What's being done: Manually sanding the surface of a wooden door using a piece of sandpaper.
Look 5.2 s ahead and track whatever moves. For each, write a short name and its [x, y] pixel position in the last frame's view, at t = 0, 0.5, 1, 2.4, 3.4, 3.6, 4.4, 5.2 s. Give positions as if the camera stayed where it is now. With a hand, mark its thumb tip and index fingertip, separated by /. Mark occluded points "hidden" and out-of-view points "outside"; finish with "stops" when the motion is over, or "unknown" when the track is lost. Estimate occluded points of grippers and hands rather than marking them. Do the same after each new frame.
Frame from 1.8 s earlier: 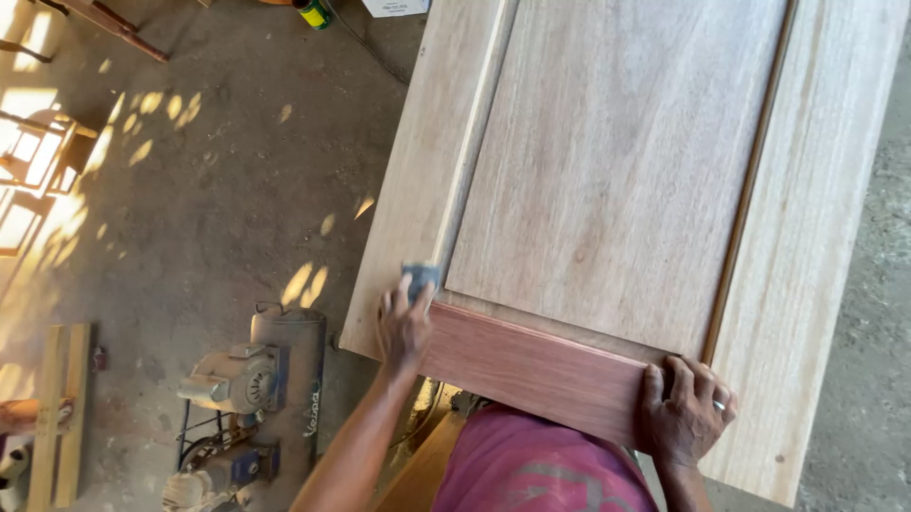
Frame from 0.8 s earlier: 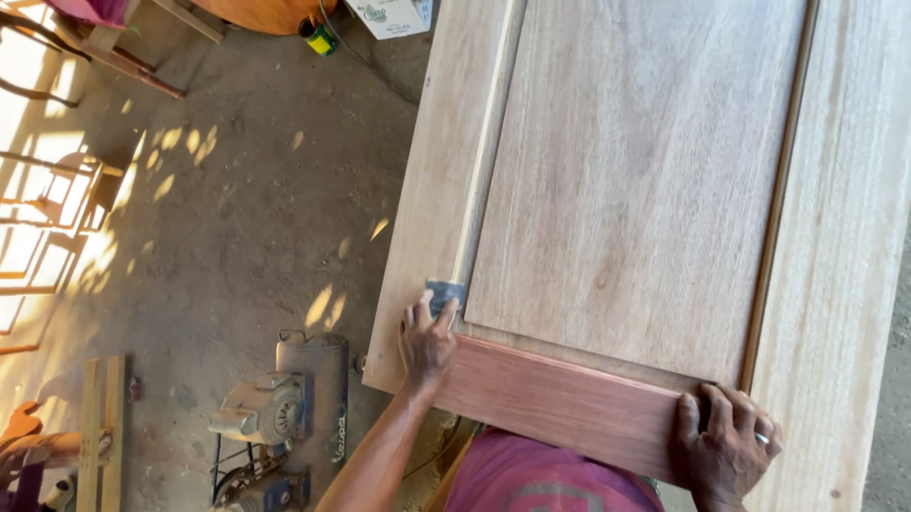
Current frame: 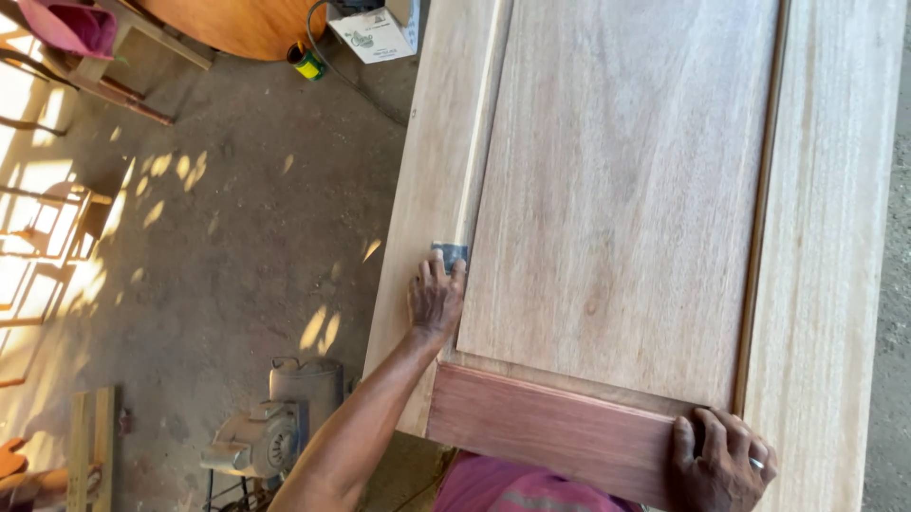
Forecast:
dark gray sandpaper piece: [450, 259] [457, 199] [449, 233] [439, 358] [536, 349] [582, 373] [422, 412] [536, 441]
left hand: [452, 283]/[455, 262] [463, 221]/[458, 204] [451, 256]/[455, 237] [435, 390]/[440, 366] [530, 367]/[531, 347] [581, 404]/[581, 379] [437, 427]/[436, 414] [565, 454]/[562, 444]
right hand: [683, 418]/[705, 416] [680, 422]/[701, 415] [676, 424]/[696, 417] [703, 417]/[721, 420] [744, 429]/[786, 416] [747, 425]/[782, 411] [756, 425]/[791, 415] [756, 429]/[783, 420]

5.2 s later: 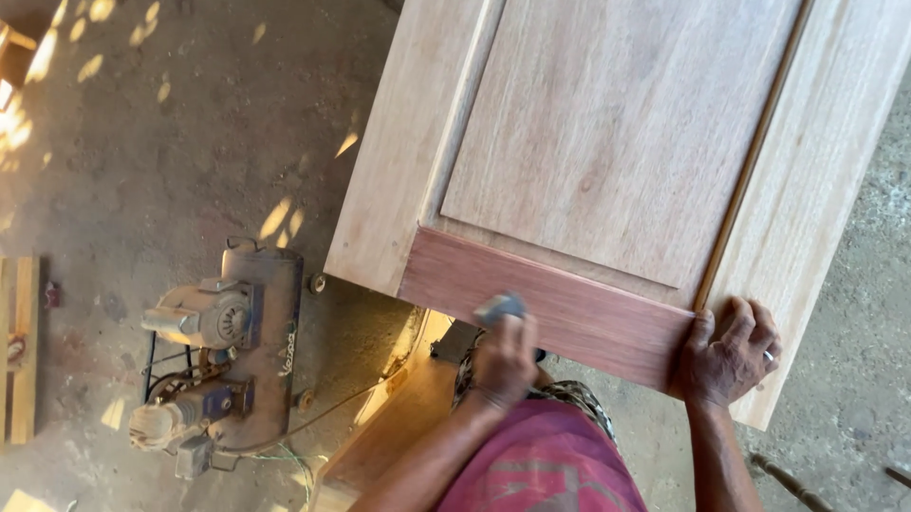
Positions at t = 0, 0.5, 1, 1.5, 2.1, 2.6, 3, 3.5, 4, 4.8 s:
dark gray sandpaper piece: [501, 311] [495, 299] [384, 265] [398, 257] [558, 281] [582, 271] [406, 249] [613, 264] [545, 249] [552, 248]
left hand: [527, 325]/[526, 316] [518, 301]/[509, 294] [414, 270]/[408, 264] [427, 267]/[422, 256] [584, 303]/[579, 294] [611, 282]/[608, 275] [432, 257]/[432, 255] [619, 279]/[616, 277] [552, 260]/[547, 266] [560, 256]/[551, 265]
right hand: [704, 317]/[731, 310] [704, 318]/[731, 311] [708, 320]/[733, 315] [706, 315]/[737, 300] [729, 311]/[768, 295] [753, 304]/[805, 304] [762, 315]/[814, 325] [754, 317]/[796, 332] [760, 324]/[795, 344] [758, 318]/[797, 336]

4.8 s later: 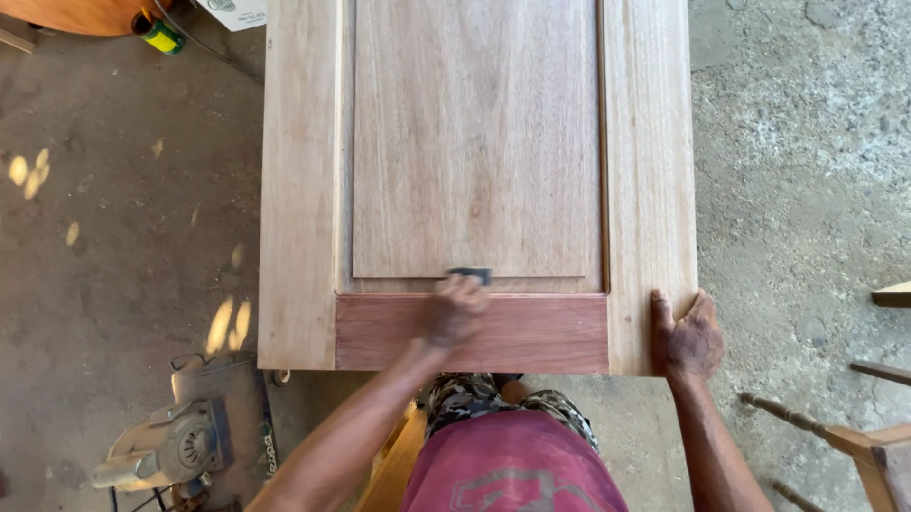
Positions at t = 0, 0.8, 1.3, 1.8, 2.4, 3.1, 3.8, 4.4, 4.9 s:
dark gray sandpaper piece: [470, 279] [489, 287] [452, 284] [501, 287] [498, 285] [513, 282] [369, 283] [365, 281] [499, 286]
left hand: [477, 285]/[473, 294] [490, 297]/[488, 286] [461, 297]/[459, 289] [502, 300]/[504, 293] [502, 302]/[502, 294] [517, 280]/[517, 287] [374, 288]/[380, 288] [384, 285]/[378, 282] [503, 299]/[499, 291]

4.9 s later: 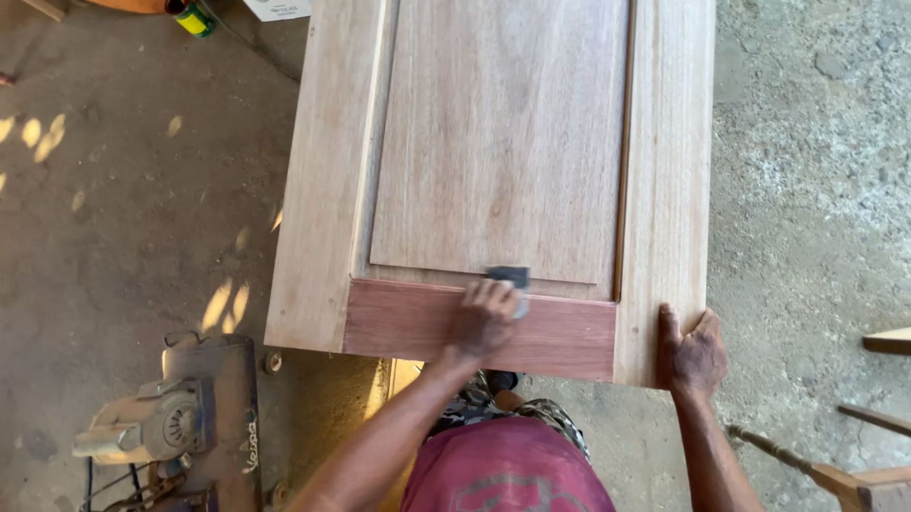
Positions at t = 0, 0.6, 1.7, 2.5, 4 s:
dark gray sandpaper piece: [508, 286] [409, 265] [402, 163] [409, 138] [467, 134]
left hand: [511, 299]/[508, 291] [413, 287]/[415, 267] [406, 182]/[407, 159] [411, 154]/[411, 140] [467, 152]/[470, 132]
right hand: [665, 308]/[700, 319] [664, 319]/[698, 332] [667, 324]/[707, 338] stops

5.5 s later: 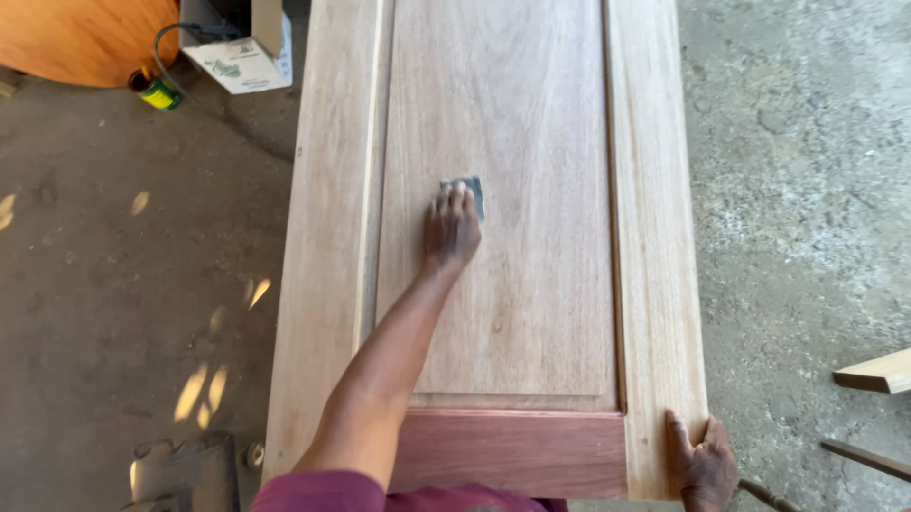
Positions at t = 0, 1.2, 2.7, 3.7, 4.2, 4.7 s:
dark gray sandpaper piece: [463, 196] [510, 334] [549, 355] [543, 253] [557, 281] [566, 354]
left hand: [468, 209]/[463, 188] [516, 370]/[517, 344] [558, 388]/[556, 363] [545, 274]/[544, 268] [563, 304]/[560, 289] [570, 388]/[571, 364]
right hand: [672, 415]/[701, 424] [490, 440]/[514, 356] [568, 402]/[561, 366] [550, 295]/[555, 260] [565, 320]/[568, 287] [581, 401]/[579, 366]

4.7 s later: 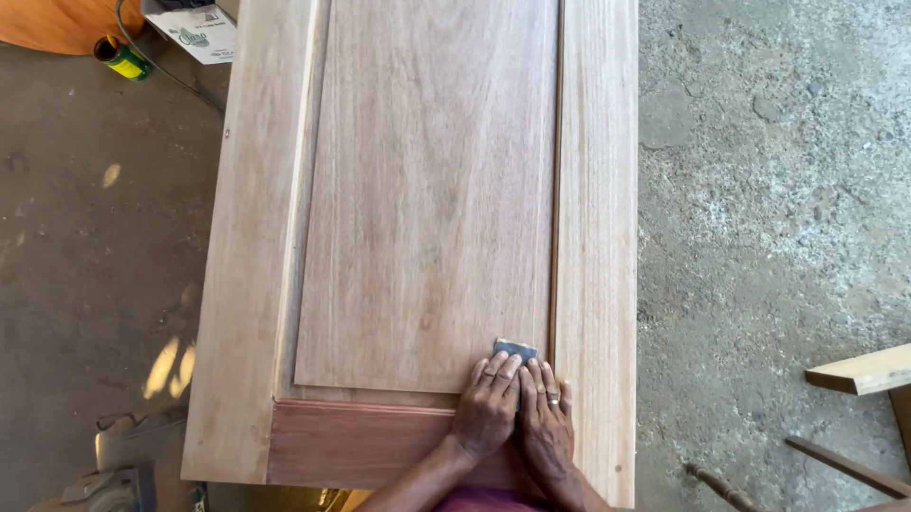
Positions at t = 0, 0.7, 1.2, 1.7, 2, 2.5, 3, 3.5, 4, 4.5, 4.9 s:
dark gray sandpaper piece: [515, 353] [521, 343] [527, 293] [531, 284] [522, 340] [524, 330] [528, 273] [526, 344] [519, 339] [518, 280] [520, 376]
left hand: [514, 387]/[517, 363] [523, 373]/[529, 352] [528, 321]/[533, 308] [530, 307]/[537, 291] [527, 374]/[532, 352] [524, 351]/[528, 343] [526, 296]/[534, 285] [527, 371]/[529, 365] [516, 362]/[522, 352] [518, 297]/[526, 289] [516, 410]/[523, 393]
right hand: [529, 401]/[528, 366] [525, 393]/[535, 354] [535, 346]/[544, 309] [537, 327]/[548, 291] [529, 397]/[537, 355] [529, 378]/[538, 342] [535, 315]/[543, 288] [526, 397]/[542, 362] [524, 386]/[536, 349] [516, 327]/[541, 281] [511, 441]/[534, 392]

